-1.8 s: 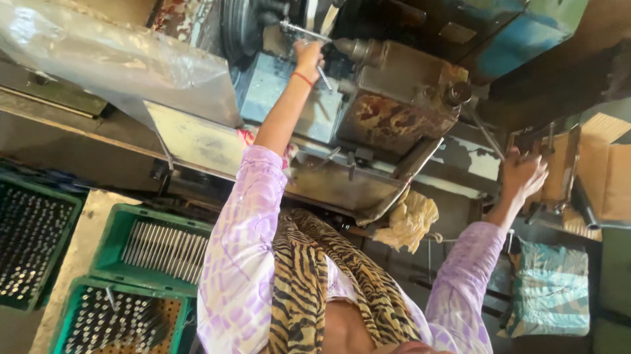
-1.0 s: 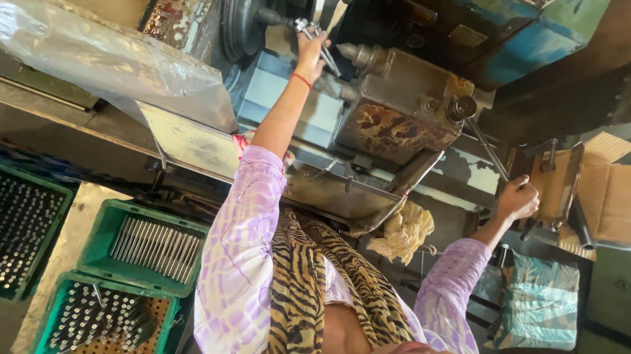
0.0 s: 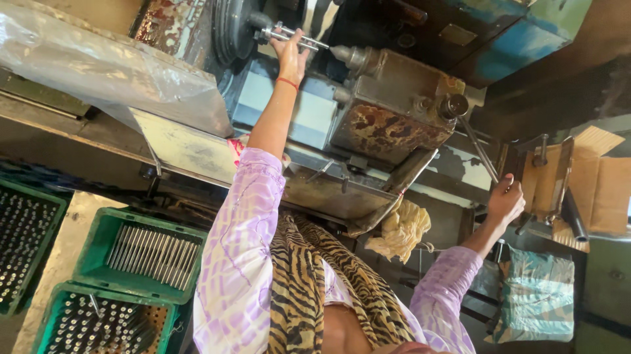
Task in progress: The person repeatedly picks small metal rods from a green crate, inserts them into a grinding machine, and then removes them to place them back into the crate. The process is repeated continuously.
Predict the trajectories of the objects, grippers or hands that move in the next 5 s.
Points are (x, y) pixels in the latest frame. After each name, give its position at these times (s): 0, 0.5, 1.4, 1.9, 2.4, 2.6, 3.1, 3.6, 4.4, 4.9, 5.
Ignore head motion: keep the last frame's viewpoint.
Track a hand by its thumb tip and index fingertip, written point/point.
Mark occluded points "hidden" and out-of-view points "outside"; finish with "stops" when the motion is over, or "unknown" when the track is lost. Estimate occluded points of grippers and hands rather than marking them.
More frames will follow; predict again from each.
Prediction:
long steel lever handle: (479, 149) (489, 163) stops
ring-shaped metal clamp with screw: (265, 34) (265, 36) (164, 190) (125, 241) (147, 259) (143, 275) (125, 295) (171, 259) (256, 267) (238, 277) (241, 278)
small metal key wrench: hidden hidden hidden hidden (229, 249) (180, 265) (161, 282) (199, 262) (273, 274) (258, 282) (261, 283)
small steel rod: (292, 41) (292, 47) (169, 199) (126, 248) (147, 261) (143, 277) (126, 294) (162, 280) hidden hidden hidden
small steel rod: (95, 305) (95, 305) (95, 305) (95, 305) (95, 305) (95, 305) (95, 305) (95, 305) (97, 298) (87, 317) (85, 321)
left hand: (302, 22)/(277, 14) (292, 11)/(275, 14) (182, 190)/(179, 196) (141, 236)/(134, 238) (164, 246)/(161, 264) (157, 259)/(156, 279) (133, 273)/(138, 290) (165, 273)/(163, 273) (94, 296)/(82, 294) (86, 298)/(84, 298) (73, 304)/(75, 304)
right hand: (512, 170)/(505, 185) (499, 217)/(499, 223) (381, 222)/(402, 207) (385, 219)/(396, 227) (240, 248)/(234, 247) (184, 263)/(185, 267) (150, 282)/(146, 276) (200, 266)/(202, 258) (271, 276)/(275, 270) (254, 282)/(256, 277) (255, 283)/(257, 278)

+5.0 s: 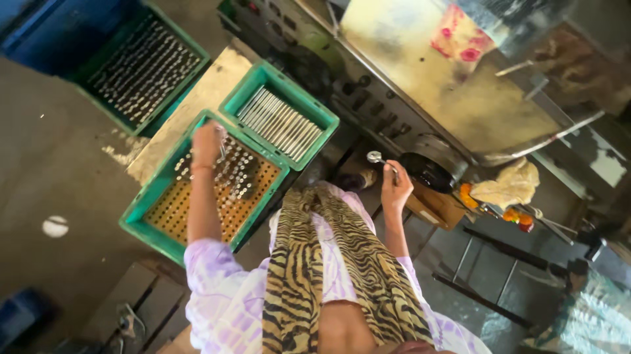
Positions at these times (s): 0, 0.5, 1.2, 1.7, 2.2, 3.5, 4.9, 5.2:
ring-shaped metal clamp with screw: (374, 156) (377, 134) (384, 167) (390, 143) (404, 152) (378, 144) outside outside
small metal key wrench: (390, 167) (396, 147) (393, 168) (403, 162) (416, 171) (410, 168) hidden hidden
small steel rod: (222, 146) (333, 132) (378, 168) (361, 165) (395, 153) (347, 167) outside outside
left hand: (224, 124)/(223, 126) (339, 135)/(338, 142) (382, 176)/(389, 161) (400, 151)/(394, 148) (418, 163)/(412, 156) (371, 140)/(368, 141) outside outside
right hand: (387, 164)/(388, 162) (393, 146)/(395, 141) (401, 159)/(394, 172) (403, 161)/(406, 160) (417, 174)/(418, 167) (399, 167)/(401, 170) outside outside

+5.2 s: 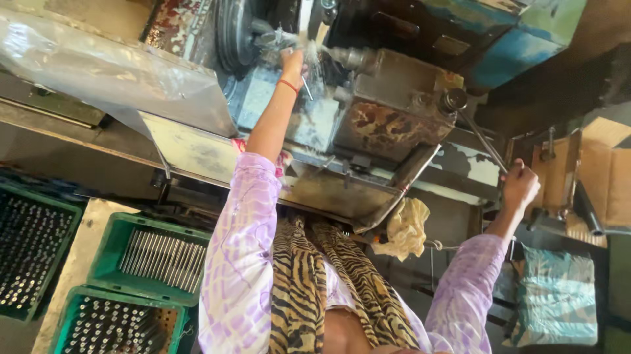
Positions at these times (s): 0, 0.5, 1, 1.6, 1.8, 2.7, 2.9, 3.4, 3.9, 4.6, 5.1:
ring-shaped metal clamp with screw: (292, 50) (296, 49) (299, 48) (302, 27) (291, 35) (280, 32) (281, 32) (269, 42) hidden hidden hidden
ring-shaped metal clamp with screw: (273, 39) (273, 39) (282, 33) (292, 26) (282, 37) (270, 36) (271, 37) (251, 103) (163, 207) (129, 274) (118, 299)
small metal key wrench: hidden hidden hidden hidden hidden hidden (501, 194) (433, 237) (381, 270) (168, 258) (160, 266)
small steel rod: (302, 45) (302, 45) (300, 53) (313, 47) (305, 53) (295, 46) (295, 49) (255, 109) (168, 206) (141, 263) (129, 287)
small steel rod: (304, 83) (307, 79) (311, 72) (321, 46) (313, 50) (304, 42) (305, 42) (301, 53) (301, 53) hidden hidden
left hand: (312, 37)/(308, 39) (304, 38)/(296, 30) (309, 36)/(298, 28) (321, 27)/(307, 22) (310, 32)/(294, 26) (300, 27)/(279, 19) (296, 22)/(278, 19) (272, 102)/(269, 108) (183, 195)/(178, 204) (151, 247)/(154, 265) (141, 269)/(137, 286)
right hand: (521, 151)/(512, 169) (525, 152)/(518, 170) (526, 155)/(515, 174) (531, 154)/(518, 174) (532, 157)/(517, 172) (519, 171)/(510, 183) (500, 190)/(532, 189) (398, 249)/(395, 251) (387, 253)/(388, 251) (172, 250)/(176, 259) (161, 262)/(157, 266)

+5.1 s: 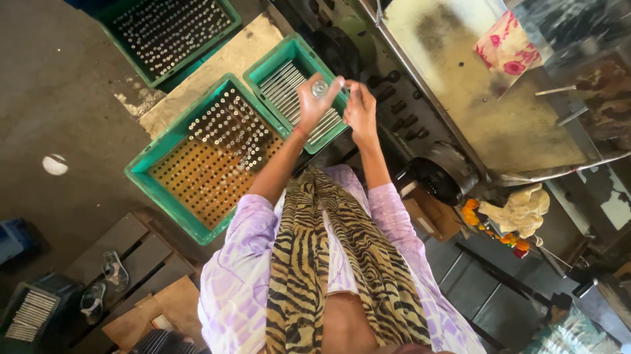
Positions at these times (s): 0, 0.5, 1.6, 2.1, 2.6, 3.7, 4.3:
ring-shaped metal clamp with screw: (319, 88) (341, 72) (418, 146) (419, 150) (409, 140) (399, 132) (392, 137)
small metal key wrench: (348, 90) (363, 90) (429, 163) (431, 168) (421, 156) (412, 148) (405, 152)
small steel rod: (318, 89) (335, 83) (324, 125) hidden hidden hidden hidden
left hand: (341, 80)/(323, 93) (351, 83)/(346, 86) (330, 120)/(337, 114) (310, 113)/(304, 81) (294, 97)/(293, 69) (258, 130)/(258, 129) (267, 131)/(269, 129)
right hand: (354, 86)/(343, 90) (362, 85)/(362, 81) (429, 163)/(429, 161) (429, 165)/(430, 163) (419, 154)/(419, 152) (409, 146)/(411, 143) (402, 150)/(404, 147)

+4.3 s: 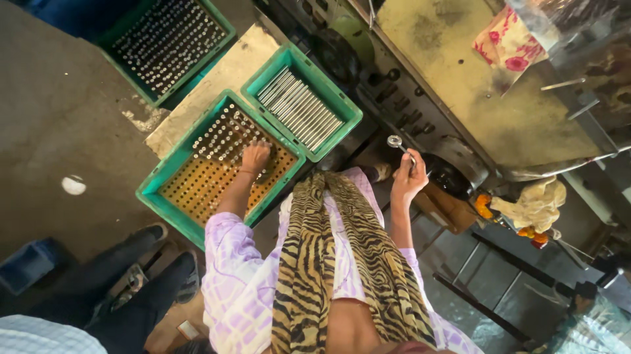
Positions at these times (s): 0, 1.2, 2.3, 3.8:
ring-shaped metal clamp with screw: (394, 142) (412, 143) (465, 127) hidden
small metal key wrench: (409, 156) (423, 154) (476, 157) hidden
small steel rod: hidden (412, 146) (461, 132) outside
left hand: (269, 144)/(272, 140) (415, 155)/(422, 136) (482, 142)/(479, 135) outside
right hand: (406, 155)/(408, 151) (436, 149)/(424, 153) (478, 159)/(470, 153) outside

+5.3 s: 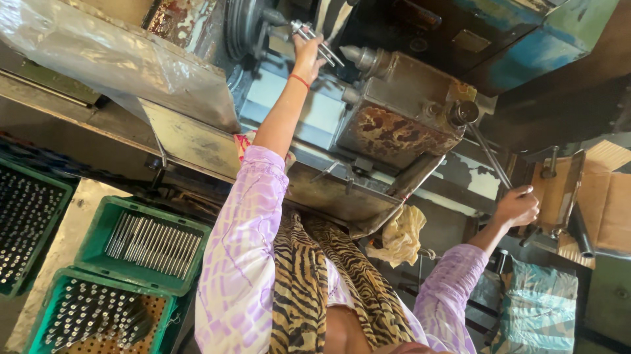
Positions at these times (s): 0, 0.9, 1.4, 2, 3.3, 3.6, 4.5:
long steel lever handle: (490, 155) (489, 160) (499, 168) (499, 168) hidden hidden hidden
ring-shaped metal clamp with screw: (296, 27) (281, 31) (282, 9) (203, 172) (118, 244) (143, 224) (213, 256)
ring-shaped metal clamp with screw: (308, 29) (292, 24) hidden hidden hidden hidden hidden
small metal key wrench: hidden hidden hidden (355, 268) (151, 238) (179, 223) (242, 260)
small steel rod: (315, 47) (306, 41) (308, 31) (204, 174) (124, 242) (153, 239) hidden
small steel rod: (325, 47) (317, 38) (323, 41) hidden hidden hidden hidden
left hand: (325, 29)/(309, 19) (312, 20)/(291, 10) outside/(301, 1) (218, 168)/(206, 175) (126, 227)/(136, 243) (154, 240)/(152, 235) (141, 263)/(144, 263)
right hand: (536, 179)/(524, 190) (515, 193)/(512, 204) (422, 235)/(438, 235) (353, 240)/(357, 242) (143, 240)/(146, 231) (175, 228)/(179, 224) (235, 261)/(241, 253)

